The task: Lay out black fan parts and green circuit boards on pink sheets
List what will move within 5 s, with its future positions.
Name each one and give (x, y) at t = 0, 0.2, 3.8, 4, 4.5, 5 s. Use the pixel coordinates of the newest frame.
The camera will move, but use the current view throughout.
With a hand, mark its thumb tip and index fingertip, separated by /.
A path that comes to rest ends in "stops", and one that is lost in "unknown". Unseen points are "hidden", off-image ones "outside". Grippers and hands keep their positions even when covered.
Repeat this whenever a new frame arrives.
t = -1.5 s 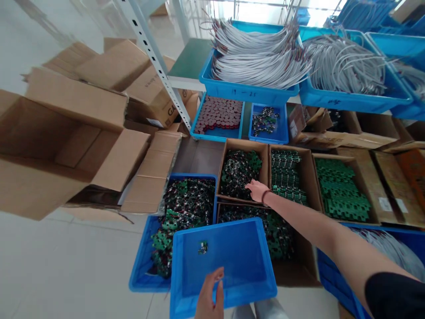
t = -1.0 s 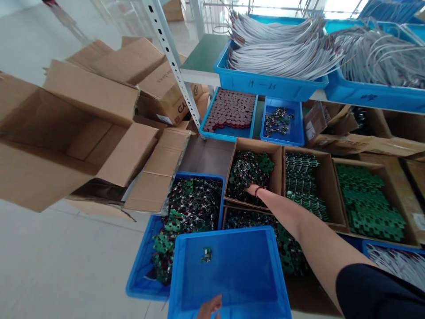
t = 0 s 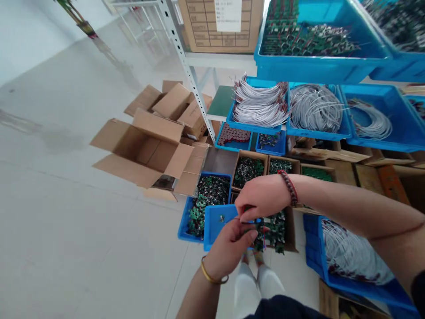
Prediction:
green circuit board panel with wires: (269, 232) (258, 244) hidden hidden hidden hidden
left hand: (259, 235)/(260, 224) (250, 259)/(252, 236) outside unknown
right hand: (242, 221)/(245, 219) (250, 219)/(239, 203) unknown

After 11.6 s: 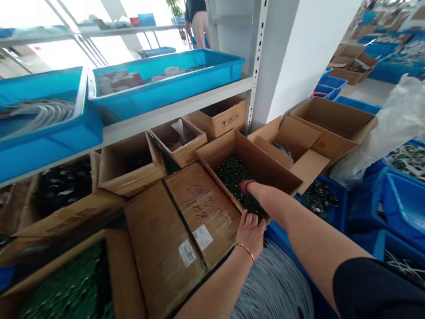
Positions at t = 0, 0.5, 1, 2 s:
left hand: (263, 228)/(264, 220) (270, 235)/(269, 224) (266, 231)/(267, 223) unknown

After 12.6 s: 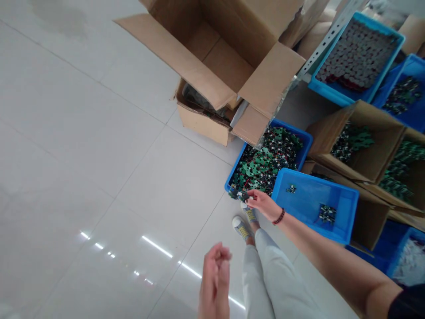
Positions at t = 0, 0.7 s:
small green circuit board: (244, 197) (282, 208)
left hand: (223, 250)/(221, 235) (246, 183)/(247, 185)
right hand: (244, 203)/(244, 198) (281, 212)/(277, 207)

